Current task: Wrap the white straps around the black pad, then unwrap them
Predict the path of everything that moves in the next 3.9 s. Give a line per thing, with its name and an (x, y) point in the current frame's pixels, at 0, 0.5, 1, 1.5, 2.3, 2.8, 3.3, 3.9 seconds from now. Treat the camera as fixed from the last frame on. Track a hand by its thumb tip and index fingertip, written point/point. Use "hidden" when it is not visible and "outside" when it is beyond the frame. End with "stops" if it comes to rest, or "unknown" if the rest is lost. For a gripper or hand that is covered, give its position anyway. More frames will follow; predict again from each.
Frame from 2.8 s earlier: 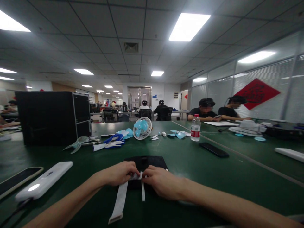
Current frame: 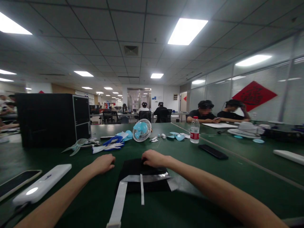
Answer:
black pad: (145, 175) (177, 149) (193, 154) stops
white strap with three tails: (142, 178) (169, 145) (183, 149) (184, 151) (183, 151) (177, 134) (162, 135) (173, 123)
right hand: (145, 164)/(143, 161) (180, 143)/(180, 144) (195, 148)/(196, 148) (192, 148)/(197, 149) (196, 158)/(196, 155) (188, 138)/(189, 140) (170, 136)/(169, 136) (179, 126)/(179, 126)

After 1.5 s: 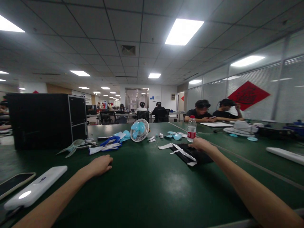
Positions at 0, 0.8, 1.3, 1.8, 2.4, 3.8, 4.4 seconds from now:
black pad: (190, 154) (189, 153) (189, 153) (189, 153) (189, 153) (190, 153) (168, 156)
white strap with three tails: (181, 150) (180, 149) (174, 133) (158, 134) (169, 122) (157, 139) (157, 139)
right hand: (189, 146)/(193, 147) (192, 156)/(192, 153) (185, 137)/(186, 139) (167, 135)/(166, 136) (175, 125)/(176, 125) (192, 146)/(192, 144) (169, 144)/(169, 144)

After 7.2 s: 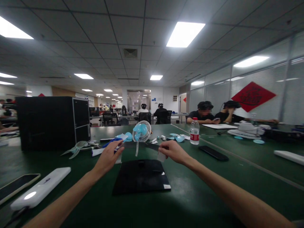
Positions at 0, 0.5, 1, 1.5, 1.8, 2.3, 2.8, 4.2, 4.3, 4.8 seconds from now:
white strap with three tails: (138, 145) (138, 155) (139, 178) stops
left hand: (123, 147)/(124, 142) (127, 153)/(123, 161) (127, 180)/(120, 183) (127, 179)/(122, 184) (126, 181)/(128, 179) (128, 181)/(140, 182) (128, 181)/(141, 182) (131, 182)/(138, 183) (130, 182)/(137, 184) (129, 182)/(131, 183)
right hand: (159, 149)/(161, 154) (159, 155)/(163, 156) (163, 174)/(163, 176) (163, 176)/(162, 175) (163, 178)/(163, 175) (151, 182)/(146, 183) (147, 187)/(137, 185) (148, 187)/(137, 186) (150, 185)/(140, 185) (160, 180)/(157, 184)

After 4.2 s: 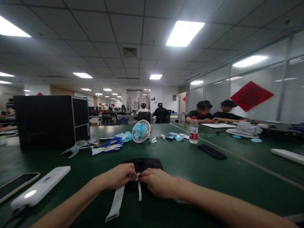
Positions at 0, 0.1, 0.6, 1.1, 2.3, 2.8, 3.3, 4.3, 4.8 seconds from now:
black pad: (143, 170) (143, 170) (143, 170) (143, 170) (156, 162) (189, 155) (192, 156) stops
white strap with three tails: (139, 178) (139, 177) (139, 177) (139, 177) (152, 158) (182, 151) (183, 153) (181, 149) (170, 126)
left hand: (130, 179)/(138, 181) (130, 179)/(136, 182) (128, 180)/(130, 181) (125, 179)/(126, 179) (108, 167)/(109, 165) stops
right hand: (147, 184)/(137, 183) (149, 183)/(139, 182) (159, 178)/(156, 181) (162, 173)/(163, 177) (158, 149)/(157, 149) (191, 147)/(191, 148) (192, 148)/(195, 149) (194, 151)/(196, 152) (179, 128)/(180, 130)

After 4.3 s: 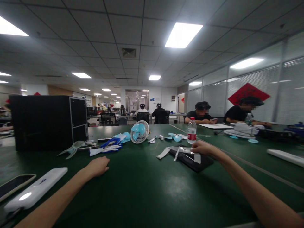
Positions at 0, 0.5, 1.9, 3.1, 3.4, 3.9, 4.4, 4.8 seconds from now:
black pad: (191, 158) (191, 158) hidden (139, 173) stops
white strap with three tails: (179, 149) (169, 127) (165, 140) (165, 140) (165, 140) (165, 138) (170, 127) (156, 126)
left hand: (107, 169)/(107, 166) (107, 168)/(107, 166) (108, 168)/(109, 165) (126, 171)/(125, 160) (126, 172)/(126, 161) (126, 172)/(126, 160) (126, 171)/(125, 160) (125, 158)/(124, 152)
right hand: (192, 151)/(194, 153) (178, 129)/(179, 130) unknown

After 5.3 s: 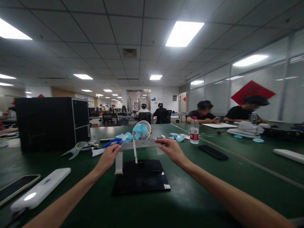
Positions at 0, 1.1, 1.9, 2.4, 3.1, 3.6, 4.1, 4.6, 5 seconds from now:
white strap with three tails: (134, 144) (138, 179) stops
left hand: (123, 145)/(123, 151) (127, 180)/(119, 184) (125, 181)/(119, 184) (126, 182)/(138, 181) (126, 181)/(137, 181) (125, 182)/(136, 183) (128, 182)/(137, 184) (127, 182)/(131, 183) (123, 182)/(126, 183)
right hand: (158, 145)/(154, 141) (164, 175)/(160, 174) (163, 178)/(160, 174) (163, 178)/(162, 177) (146, 188)/(136, 189) (147, 196)/(136, 196) (142, 194)/(137, 186) (148, 191)/(145, 185) (160, 183)/(161, 184)

